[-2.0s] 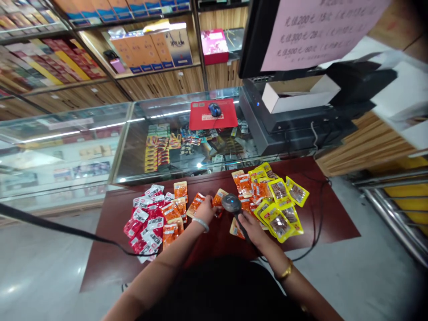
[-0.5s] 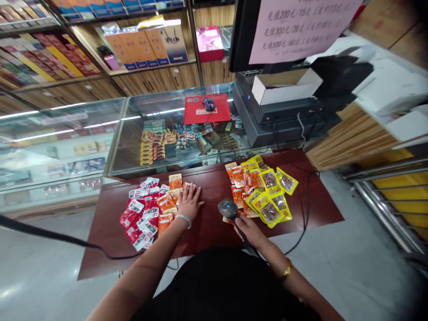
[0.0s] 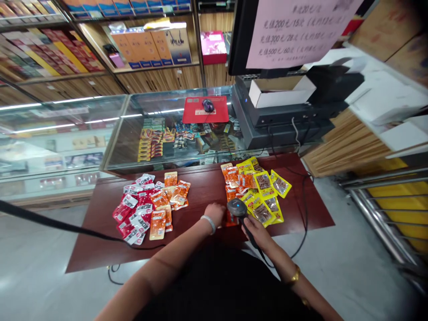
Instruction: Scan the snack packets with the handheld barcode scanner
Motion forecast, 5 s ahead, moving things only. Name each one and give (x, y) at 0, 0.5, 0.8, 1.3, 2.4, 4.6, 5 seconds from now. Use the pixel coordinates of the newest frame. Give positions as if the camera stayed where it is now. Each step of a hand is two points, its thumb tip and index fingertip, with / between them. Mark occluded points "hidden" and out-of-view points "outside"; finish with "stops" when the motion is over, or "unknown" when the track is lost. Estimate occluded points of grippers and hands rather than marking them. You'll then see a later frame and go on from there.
handheld barcode scanner: (239, 212) (209, 224) (201, 225) (217, 217) (214, 214) (205, 207) (199, 209)
orange snack packet: (229, 218) (187, 218) (157, 218) hidden hidden hidden hidden
orange snack packet: (231, 193) (231, 193) (231, 193) (231, 193) (194, 204) hidden hidden
orange snack packet: hidden (232, 178) (232, 178) (232, 178) (232, 178) (187, 193) (165, 198)
right hand: (243, 217)/(243, 224) (216, 230)/(214, 232) (207, 233)/(207, 233) (223, 224)/(221, 226) (219, 221)/(216, 222) (210, 213)/(210, 217) (203, 215)/(203, 218)

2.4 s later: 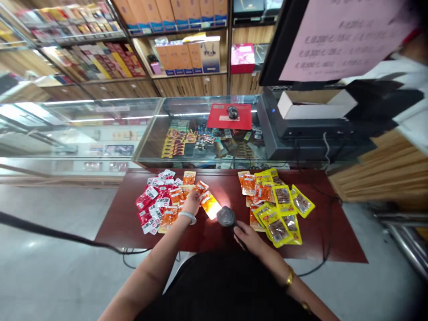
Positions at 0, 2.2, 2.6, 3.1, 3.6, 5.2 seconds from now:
handheld barcode scanner: (228, 219) (221, 210) (214, 211) (239, 208) (262, 213) (226, 211)
orange snack packet: (249, 185) (202, 193) (182, 195) stops
orange snack packet: hidden (259, 194) (259, 194) (259, 194) (259, 193) (166, 210)
left hand: (200, 197)/(199, 198) (199, 197)/(197, 196) (177, 200)/(173, 199) (230, 195)/(231, 190) (259, 190)/(257, 183) (174, 206)/(162, 205)
right hand: (233, 227)/(229, 228) (225, 217)/(224, 222) (219, 217)/(217, 221) (244, 216)/(241, 221) (267, 219)/(261, 224) (232, 216)/(232, 223)

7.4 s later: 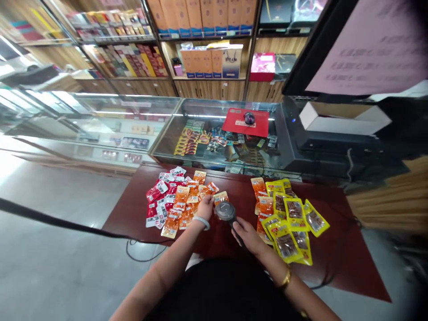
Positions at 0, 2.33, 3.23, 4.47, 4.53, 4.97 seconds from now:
handheld barcode scanner: (227, 215) (230, 216) (237, 208) (246, 203) (240, 203) (217, 207)
orange snack packet: hidden (261, 187) (261, 187) (233, 195) (228, 197) (183, 194)
right hand: (234, 222)/(230, 226) (234, 224)/(232, 228) (242, 216)/(240, 222) (252, 210)/(250, 218) (246, 210)/(244, 219) (221, 213)/(220, 217)

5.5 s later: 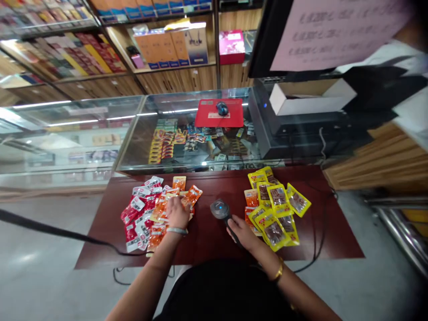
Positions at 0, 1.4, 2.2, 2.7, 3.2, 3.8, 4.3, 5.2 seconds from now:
handheld barcode scanner: (221, 212) (198, 222) (216, 228) (258, 240) (243, 228) (194, 231) (183, 229) (276, 240)
orange snack packet: (251, 198) (198, 201) (169, 198) hidden hidden hidden hidden hidden
orange snack packet: (251, 219) (251, 219) (251, 219) (248, 209) (226, 210) (184, 216) (169, 211) hidden
yellow snack packet: (273, 231) (273, 231) (273, 231) (273, 231) (273, 231) (273, 231) (273, 231) (270, 222)
left hand: (188, 203)/(183, 198) (188, 201)/(189, 203) (180, 200)/(179, 193) (248, 208)/(247, 206) (218, 201)/(219, 203) (171, 209)/(173, 212) (155, 202)/(157, 203) (257, 219)/(256, 217)
right hand: (228, 219)/(227, 225) (204, 230)/(204, 232) (221, 238)/(221, 242) (263, 251)/(256, 250) (250, 239)/(246, 241) (197, 240)/(201, 239) (184, 240)/(190, 236) (283, 253)/(277, 251)

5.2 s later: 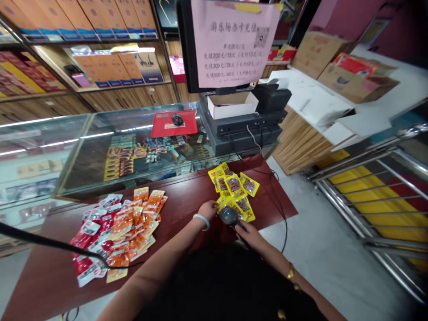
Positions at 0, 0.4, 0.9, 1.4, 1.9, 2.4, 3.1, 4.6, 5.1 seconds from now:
handheld barcode scanner: (230, 218) (247, 209) (202, 213) (187, 204) (192, 200) (225, 202) (196, 209) (230, 200) (194, 205)
yellow snack packet: (231, 209) (233, 220) (183, 208) (171, 195) (172, 187) stops
yellow snack packet: hidden hidden (223, 208) (223, 208) (223, 208) (224, 212) (192, 209) (173, 197) (173, 197)
yellow snack packet: (234, 185) (234, 185) (234, 185) (234, 185) (234, 185) (234, 185) (234, 185) (221, 187) (184, 210)
left hand: (219, 209)/(219, 208) (225, 213)/(224, 212) (171, 208)/(172, 213) (162, 197)/(162, 198) (161, 189)/(159, 187) (217, 208)/(216, 206) (185, 212)/(184, 210) (219, 187)/(217, 189) (179, 208)/(178, 210)
right hand: (234, 226)/(233, 228) (253, 214)/(252, 221) (206, 218)/(207, 221) (190, 210)/(192, 213) (194, 206)/(197, 211) (227, 206)/(229, 213) (199, 214)/(202, 219) (232, 205)/(233, 213) (199, 210)/(201, 216)

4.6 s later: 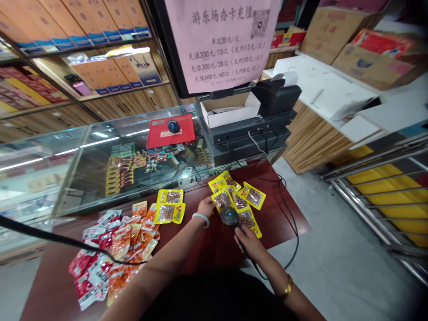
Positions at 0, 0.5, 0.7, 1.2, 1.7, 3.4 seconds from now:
handheld barcode scanner: (231, 219) (191, 228) (187, 231) (213, 220) hidden (196, 231)
yellow snack packet: (223, 200) (182, 227) (166, 224) (160, 219) stops
left hand: (221, 200)/(219, 202) (177, 227)/(178, 227) (160, 226)/(159, 229) (199, 210)/(197, 208) (224, 203)/(223, 204) unknown
right hand: (234, 228)/(236, 234) (196, 236)/(200, 239) (191, 241)/(197, 244) (216, 229)/(217, 233) unknown

